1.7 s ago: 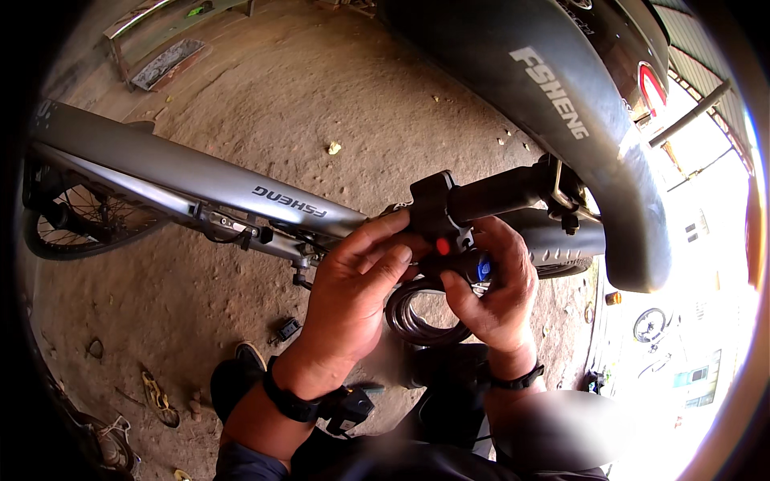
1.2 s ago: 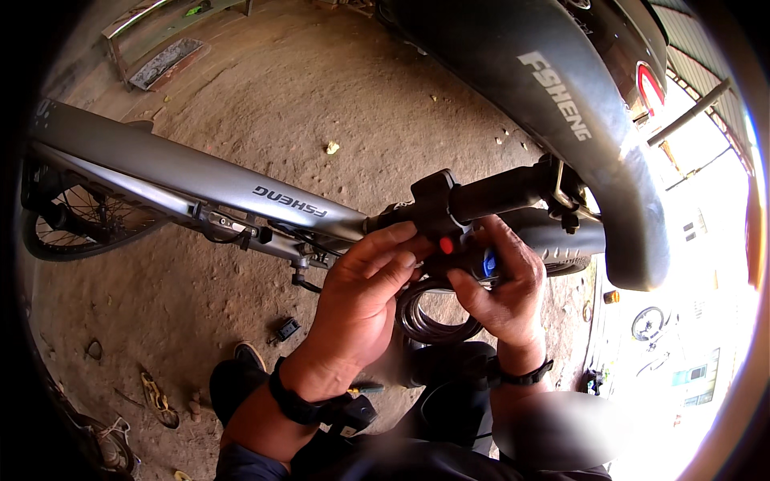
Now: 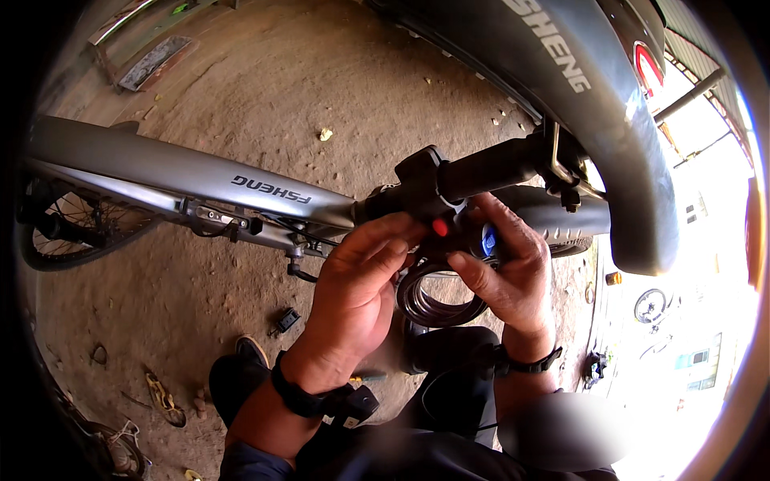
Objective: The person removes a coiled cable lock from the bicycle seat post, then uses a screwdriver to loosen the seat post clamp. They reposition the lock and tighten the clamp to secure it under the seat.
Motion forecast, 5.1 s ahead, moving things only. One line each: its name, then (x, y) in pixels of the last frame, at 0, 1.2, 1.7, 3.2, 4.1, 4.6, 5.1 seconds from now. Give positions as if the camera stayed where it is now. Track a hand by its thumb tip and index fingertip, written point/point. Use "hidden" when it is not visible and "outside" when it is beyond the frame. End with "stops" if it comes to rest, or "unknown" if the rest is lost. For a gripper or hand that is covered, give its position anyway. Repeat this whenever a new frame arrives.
coiled cable lock with black mounting bracket: (443, 253) (435, 253) (439, 253) (443, 252) (447, 257) (464, 248) (462, 250)
left hand: (395, 244)/(404, 215) (395, 217)/(404, 143) (405, 217)/(409, 142) (410, 224)/(415, 141) (415, 222)/(413, 144) (423, 216)/(419, 179) (422, 219)/(412, 178)
right hand: (450, 262)/(475, 194) (430, 265)/(457, 205) (439, 263)/(467, 206) (434, 271)/(472, 219) (455, 262)/(484, 220) (492, 248)/(500, 200) (484, 249)/(503, 202)

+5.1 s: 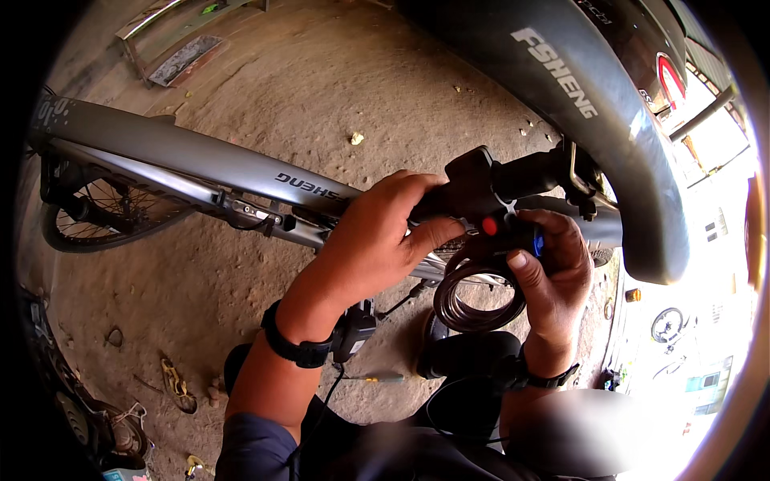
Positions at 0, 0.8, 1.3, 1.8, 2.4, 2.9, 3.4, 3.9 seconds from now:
coiled cable lock with black mounting bracket: (486, 254) (482, 254) (479, 255) (478, 256) (475, 254) (529, 251) (530, 246) (528, 244)
right hand: (507, 253)/(526, 211) (500, 260)/(522, 221) (493, 262)/(521, 224) (494, 266)/(520, 228) (483, 256)/(501, 195) (550, 247)/(542, 197) (557, 233)/(540, 186) (552, 239)/(531, 182)

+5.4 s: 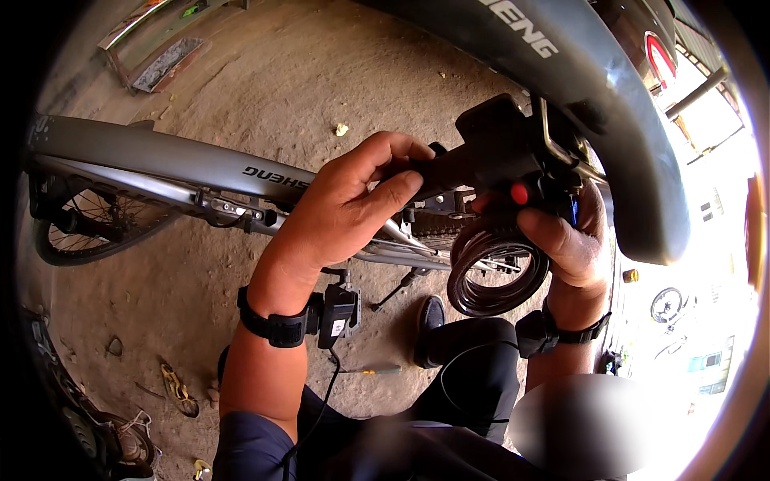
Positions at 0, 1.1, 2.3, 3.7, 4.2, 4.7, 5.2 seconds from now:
left hand: (416, 178)/(428, 159) (445, 213)/(441, 169) (438, 205)/(410, 159) (440, 193)/(416, 192) (441, 195)/(417, 193) (456, 194)/(435, 169) (461, 193)/(440, 149)

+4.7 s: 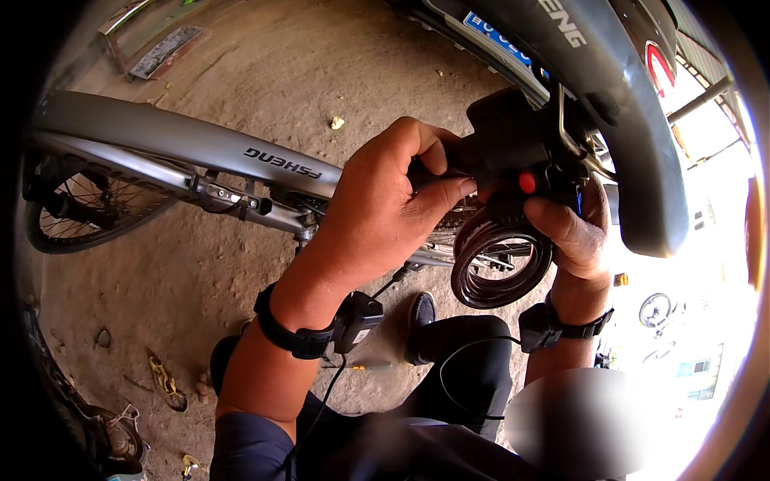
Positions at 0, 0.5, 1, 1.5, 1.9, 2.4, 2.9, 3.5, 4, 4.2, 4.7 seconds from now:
coiled cable lock with black mounting bracket: (515, 213) (515, 212) (515, 210) (516, 206) (512, 202) (505, 203) stops
left hand: (461, 186)/(441, 159) (466, 185)/(447, 140) (464, 186)/(459, 137) (468, 186)/(462, 143) (470, 186)/(464, 143) (458, 180)/(454, 144) (460, 181)/(456, 139) (467, 184)/(466, 140) (456, 185)/(457, 139) (450, 190)/(453, 139) (453, 183)/(453, 144)
right hand: (536, 211)/(528, 129) (545, 209)/(516, 137) (544, 206)/(518, 136) (542, 205)/(519, 138) (533, 196)/(522, 141) (511, 183)/(507, 134) (512, 183)/(508, 139) (522, 188)/(515, 142) (520, 194)/(521, 137) (517, 192)/(512, 148) (523, 189)/(517, 127)

